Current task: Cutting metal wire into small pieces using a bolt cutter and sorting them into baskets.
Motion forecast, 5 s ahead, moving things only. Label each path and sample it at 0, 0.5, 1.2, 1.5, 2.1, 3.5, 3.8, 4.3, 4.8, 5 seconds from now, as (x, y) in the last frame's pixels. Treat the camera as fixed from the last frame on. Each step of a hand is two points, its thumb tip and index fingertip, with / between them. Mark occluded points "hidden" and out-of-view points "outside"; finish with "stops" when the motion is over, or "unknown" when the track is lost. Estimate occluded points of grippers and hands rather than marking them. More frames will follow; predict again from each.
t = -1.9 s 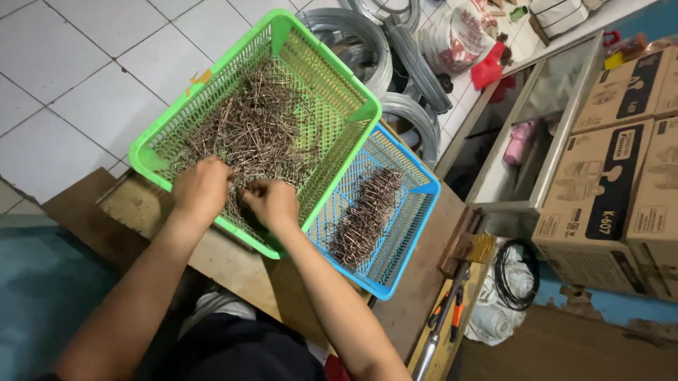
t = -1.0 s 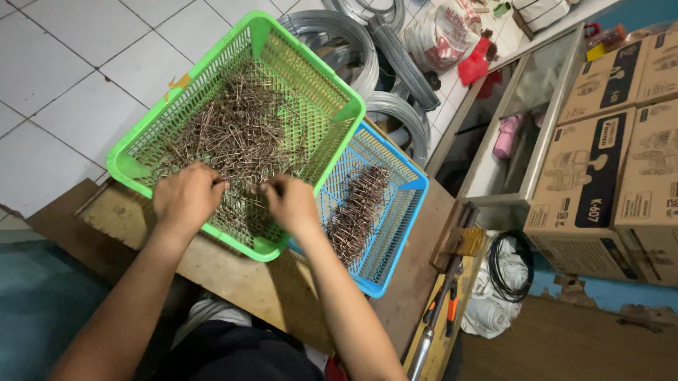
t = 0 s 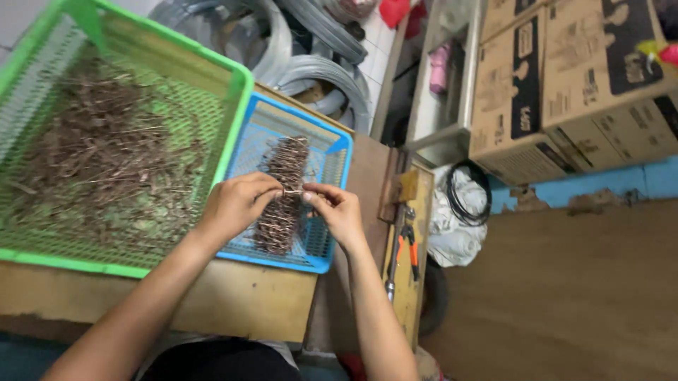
long metal lever handle: (392, 271) (392, 271) (400, 272) (408, 272) (397, 276) (394, 268) (394, 268) (397, 269) (393, 268) (386, 270)
short copper wire piece: (293, 193) (364, 205) (386, 193) (388, 200) (399, 203) (404, 200) (406, 198) (408, 199) (401, 201) (400, 202)
left hand: (278, 193)/(284, 189) (348, 203)/(350, 201) (377, 190)/(377, 188) (382, 195)/(380, 193) (392, 200)/(396, 197) (400, 195)/(402, 194) (399, 195)/(404, 194) (406, 193)/(413, 171) (402, 191)/(400, 189) (402, 195)/(400, 191)
right hand: (304, 195)/(306, 186) (387, 216)/(394, 213) (398, 280)/(404, 284) (407, 279)/(413, 281) (394, 276)/(401, 281) (405, 246)/(378, 277) (403, 247)/(377, 276) (407, 244)/(381, 275) (400, 246)/(380, 268) (388, 263)/(392, 270)

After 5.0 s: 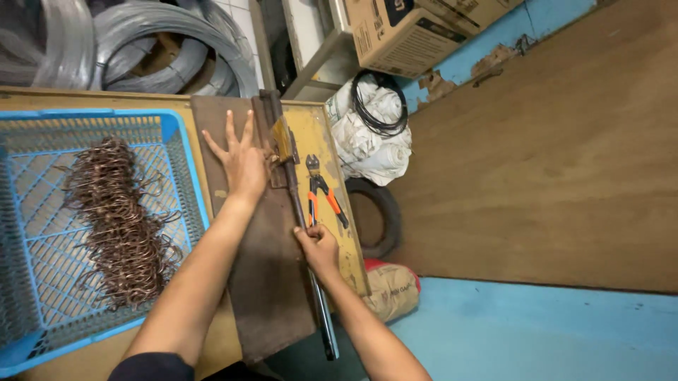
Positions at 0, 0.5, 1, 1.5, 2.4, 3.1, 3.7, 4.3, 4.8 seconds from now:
long metal lever handle: (304, 233) (317, 224) (323, 215) (311, 234) (303, 236) stops
short copper wire piece: (275, 160) (275, 163) (277, 164) (273, 199) (96, 147) hidden hidden hidden hidden
left hand: (272, 151)/(270, 147) (274, 166)/(274, 160) (272, 156)/(271, 141) (263, 204)/(261, 200) (83, 148)/(85, 144) (75, 161)/(76, 148) outside outside outside
right hand: (298, 229)/(307, 232) (312, 224)/(322, 226) (317, 216)/(326, 215) (306, 231)/(313, 229) (139, 180)/(109, 146) (139, 168)/(110, 138) outside outside outside

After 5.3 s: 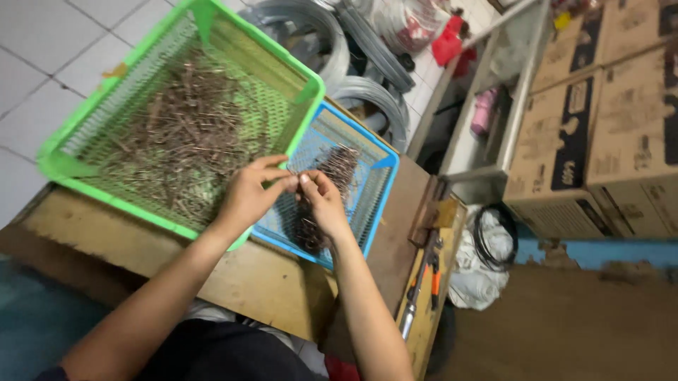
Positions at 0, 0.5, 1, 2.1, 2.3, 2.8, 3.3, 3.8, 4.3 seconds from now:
long metal lever handle: (413, 292) (413, 292) (413, 292) (436, 297) (437, 295) (429, 296) (429, 293) (428, 291) (424, 288)
short copper wire piece: (297, 179) (365, 200) (405, 220) (421, 219) (429, 222) (433, 226) stops
left hand: (293, 179)/(291, 173) (362, 201)/(362, 200) (395, 216)/(399, 215) (415, 212)/(415, 207) (421, 216)/(421, 214) (428, 225)/(430, 222) (434, 223)/(438, 223) (441, 221)/(441, 223) (434, 223)/(435, 225)
right hand: (302, 177)/(297, 177) (369, 200)/(370, 198) (417, 226)/(411, 229) (435, 302)/(437, 306) (435, 303)/(438, 307) (427, 299)/(428, 307) (447, 272)/(400, 287) (438, 272)/(412, 297) (431, 270)/(404, 292)

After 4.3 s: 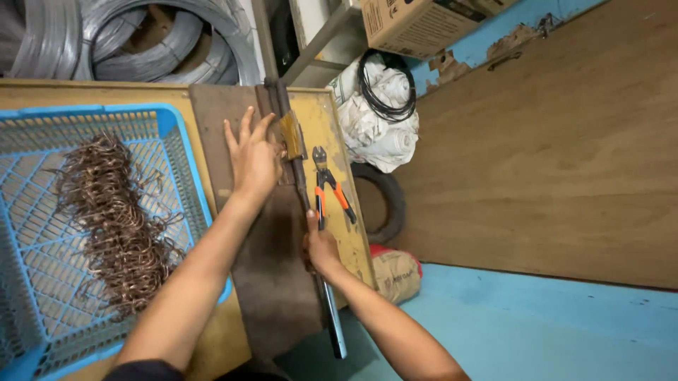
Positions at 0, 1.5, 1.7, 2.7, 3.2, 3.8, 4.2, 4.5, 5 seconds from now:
long metal lever handle: (314, 232) (327, 235) (334, 224) (313, 238) stops
short copper wire piece: (286, 155) (288, 161) (285, 174) (162, 305) (134, 291) hidden hidden hidden hidden
left hand: (280, 155)/(283, 156) (286, 163)/(284, 158) (282, 176)/(280, 172) (147, 307)/(144, 302) (120, 293)/(108, 284) (46, 361)/(38, 351) outside outside outside
right hand: (307, 212)/(298, 249) (317, 232)/(328, 235) (328, 224)/(337, 223) (182, 316)/(172, 301) (149, 290)/(145, 286) (116, 290)/(107, 285) outside outside outside

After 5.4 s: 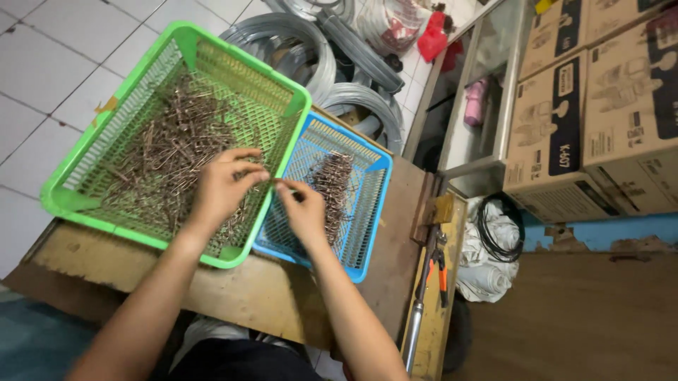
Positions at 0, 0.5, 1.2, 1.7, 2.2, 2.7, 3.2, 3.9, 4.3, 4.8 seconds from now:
long metal lever handle: (421, 290) (421, 290) (422, 288) (429, 295) (433, 296) (432, 291) (439, 289) (430, 285) (428, 290) (423, 290)
short copper wire piece: (271, 180) (371, 202) (421, 214) (420, 216) (432, 221) (434, 222) (432, 223) (440, 217) (437, 220) (436, 222)
left hand: (267, 175)/(263, 169) (354, 203)/(359, 194) (409, 213)/(410, 212) (411, 212)/(411, 209) (427, 220)/(427, 216) (428, 221)/(428, 218) (425, 219)/(428, 214) (435, 219)/(436, 216) stops
right hand: (277, 185)/(277, 181) (388, 204)/(385, 203) (425, 282)/(428, 288) (429, 297)/(433, 303) (434, 299)/(439, 305) (450, 282)/(414, 285) (450, 268)/(433, 298) (436, 268)/(411, 294) (433, 272)/(409, 297) (422, 277)/(416, 294)

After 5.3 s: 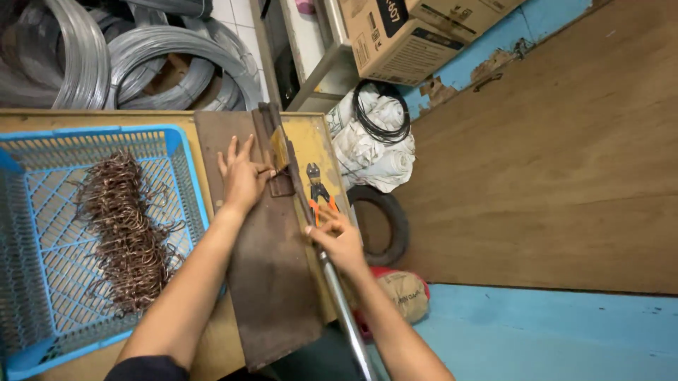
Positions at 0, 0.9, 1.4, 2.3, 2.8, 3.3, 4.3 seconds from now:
long metal lever handle: (315, 230) (312, 238) (303, 244) stops
short copper wire piece: (276, 174) (278, 214) (196, 284) hidden hidden hidden hidden
left hand: (274, 173)/(273, 169) (266, 220)/(265, 215) (183, 292)/(184, 287) (105, 281)/(102, 270) outside outside (50, 284)/(46, 272)
right hand: (308, 230)/(317, 234) (306, 238)/(314, 238) (220, 279)/(216, 258) (142, 262)/(134, 254) outside outside (148, 221)/(150, 211)

